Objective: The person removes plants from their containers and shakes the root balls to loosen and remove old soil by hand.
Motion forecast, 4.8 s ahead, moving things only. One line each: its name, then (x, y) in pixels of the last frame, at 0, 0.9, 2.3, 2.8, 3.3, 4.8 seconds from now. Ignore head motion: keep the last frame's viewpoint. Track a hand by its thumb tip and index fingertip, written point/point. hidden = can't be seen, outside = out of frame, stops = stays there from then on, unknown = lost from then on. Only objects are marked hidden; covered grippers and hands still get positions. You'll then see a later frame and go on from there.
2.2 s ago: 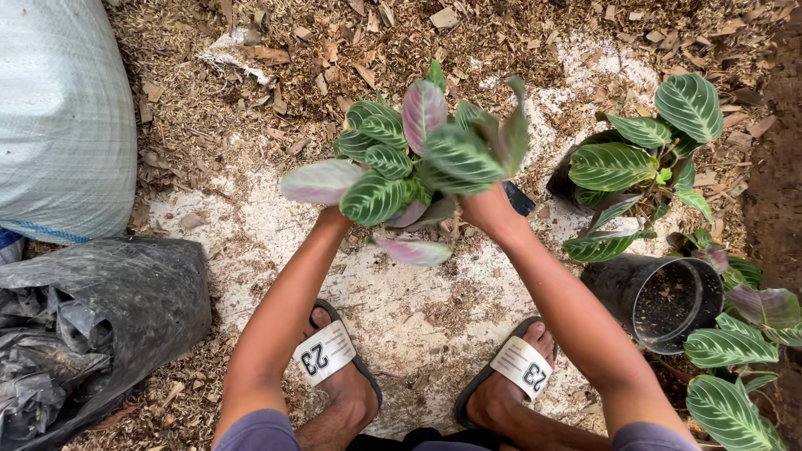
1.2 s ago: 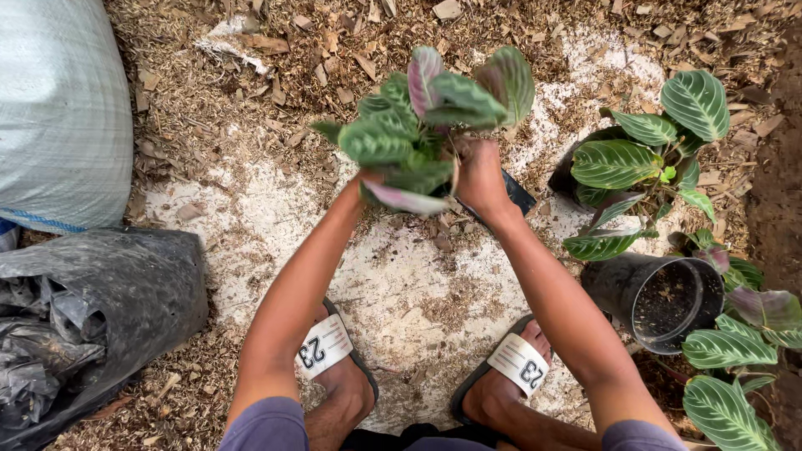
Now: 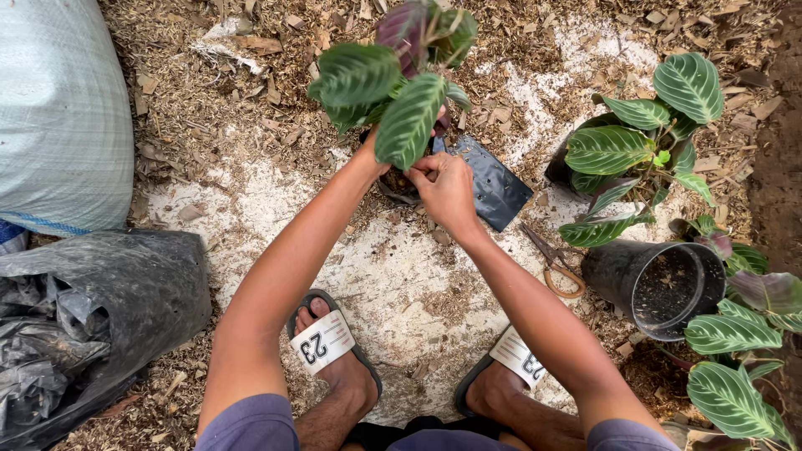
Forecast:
striped prayer plant in a small black nursery bag: (395, 85) (429, 168) (401, 162) (375, 157) (375, 137) (403, 134)
left hand: (424, 110)/(432, 107) (416, 174)/(434, 173) (384, 175)/(411, 168) (353, 146)/(378, 131) (351, 146)/(377, 128) (366, 135)/(393, 119)
right hand: (413, 172)/(415, 167) (448, 159)/(452, 140) (427, 65)/(446, 32) (388, 95)/(367, 68) (508, 113)/(494, 84) (432, 135)/(442, 123)

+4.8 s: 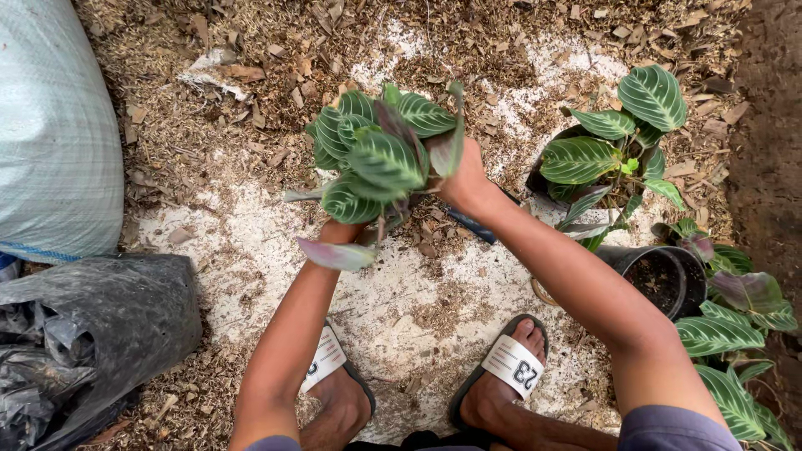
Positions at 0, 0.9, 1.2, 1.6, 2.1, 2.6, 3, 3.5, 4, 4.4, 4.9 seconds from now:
striped prayer plant in a small black nursery bag: (386, 157) (409, 155) (409, 159) (403, 159) (379, 190) (370, 198) (362, 184) (357, 183) (355, 162) (363, 170) (353, 174)
left hand: (352, 160)/(377, 143) (379, 165)/(400, 149) (380, 166)/(398, 148) (370, 168)/(389, 150) (327, 170)/(353, 147) (307, 175)/(330, 149) (305, 173)/(328, 147) (301, 175)/(325, 148) (295, 174)/(318, 147) (297, 168)/(321, 141) (319, 183)/(352, 160)
right hand: (414, 157)/(422, 145) (448, 117)/(490, 86) (425, 138)/(438, 135) (412, 179)/(406, 174) (442, 128)/(473, 91) (397, 129)/(389, 104) (333, 132)/(312, 105) (336, 119)/(332, 125) (348, 105)/(340, 104) (285, 96)/(248, 23) (341, 124)/(313, 96)

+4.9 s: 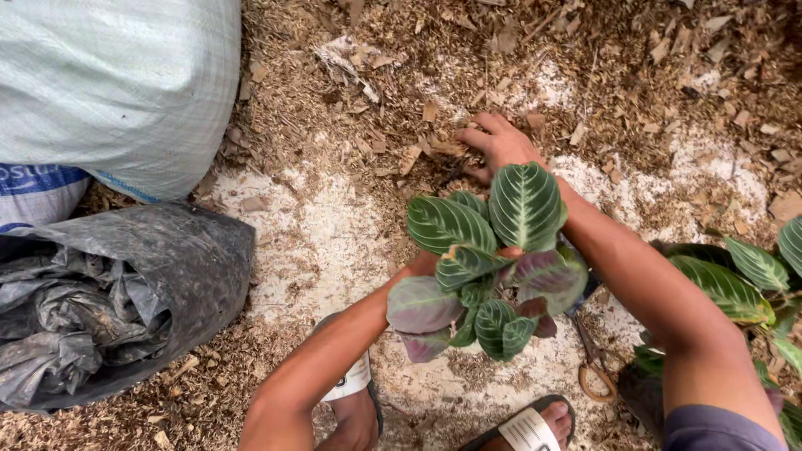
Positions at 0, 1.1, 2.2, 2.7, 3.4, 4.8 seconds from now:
striped prayer plant in a small black nursery bag: (484, 261) (468, 235) (458, 223) (483, 219) (470, 216) (479, 215)
left hand: (444, 253)/(487, 243) (464, 243)/(482, 220) (473, 218)/(483, 195) (481, 235)/(493, 210) (485, 246)/(493, 221) (463, 255)/(471, 219)
right hand: (472, 174)/(459, 136) (501, 228)/(488, 193) (503, 210)/(506, 197) (543, 220)/(534, 220) (521, 237)/(512, 231) (472, 296)/(469, 272)

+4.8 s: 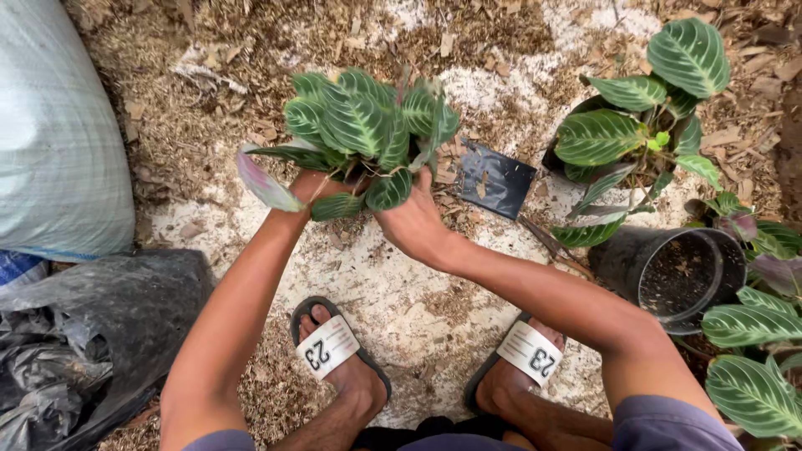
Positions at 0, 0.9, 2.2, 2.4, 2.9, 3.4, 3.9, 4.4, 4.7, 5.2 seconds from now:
striped prayer plant in a small black nursery bag: (361, 135) (327, 154) (319, 114) (312, 111) (310, 109) (323, 126) (334, 147) (358, 166) (356, 172) (360, 165)
left hand: (373, 181)/(369, 146) (366, 183)/(352, 155) (323, 125)/(328, 123) (333, 126)/(340, 124) (353, 147)/(346, 132) (356, 158)/(354, 144) (356, 187)/(345, 186) (374, 190)/(368, 187) (385, 189)/(380, 184) (379, 182)/(374, 174)
right hand: (385, 208)/(373, 188) (410, 151)/(388, 118) (338, 184)/(333, 165) (367, 155)/(361, 133) (360, 181)/(382, 129) (349, 170)/(359, 161) (366, 181)/(368, 178) (394, 173)/(396, 156) (390, 148)/(397, 150) (392, 193)/(385, 158)

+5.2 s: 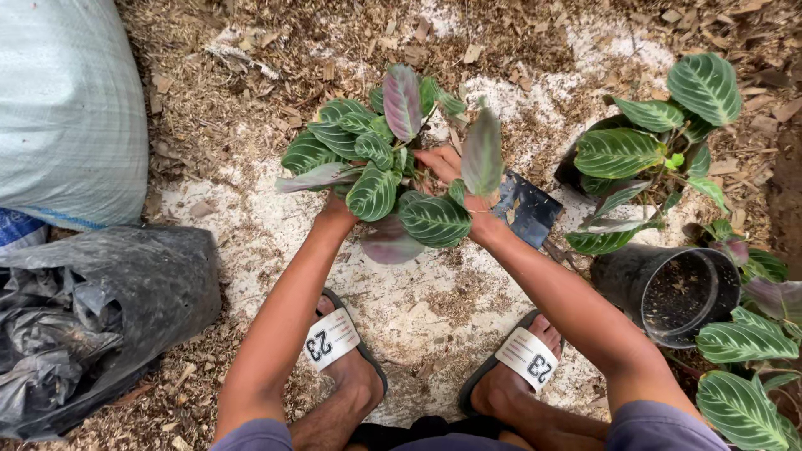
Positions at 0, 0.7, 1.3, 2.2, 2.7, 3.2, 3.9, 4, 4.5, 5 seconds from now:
striped prayer plant in a small black nursery bag: (391, 163) (370, 138) (371, 136) (387, 130) (393, 136) (411, 168) (380, 176) (380, 176) (380, 176) (342, 138)
leafy stem cutting with purple undersides: hidden hidden hidden (305, 119) (281, 135) (302, 134) (399, 133) (512, 151) (541, 278) (494, 263)
left hand: (399, 184)/(394, 175) (373, 196)/(370, 183) (401, 184)/(358, 137) (332, 161)/(331, 159) (288, 151)/(292, 150) unknown
right hand: (416, 195)/(415, 159) (414, 166)/(402, 143) (403, 149)/(420, 123) (407, 159)/(398, 126) (416, 164)/(416, 132) (453, 225)/(445, 211) (522, 187)/(520, 146) (530, 148)/(525, 128) (543, 260)/(554, 240) (433, 174)/(425, 159)

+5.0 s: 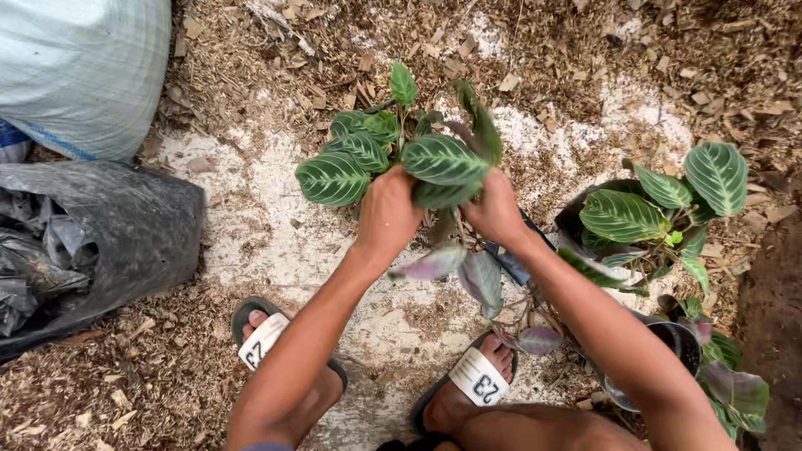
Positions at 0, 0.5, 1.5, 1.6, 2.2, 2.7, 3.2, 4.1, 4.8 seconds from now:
striped prayer plant in a small black nursery bag: (407, 153) (391, 139) (398, 133) (426, 136) (415, 124) (402, 112) (408, 124) (392, 151) (382, 145)
left hand: (415, 200)/(420, 181) (350, 206)/(356, 203) (400, 207)/(404, 178) (400, 216)/(402, 184) (408, 237)/(411, 155) (420, 170)/(421, 130) (426, 154)/(419, 137) (385, 159)/(391, 144) (375, 149)/(389, 137)
right hand: (457, 196)/(452, 179) (437, 184)/(430, 163) (429, 172)/(430, 154) (449, 165)/(445, 150) (456, 150)/(454, 134) (445, 127)/(431, 119) (404, 218)/(406, 231) (430, 190)/(415, 203) (415, 178)/(419, 173)

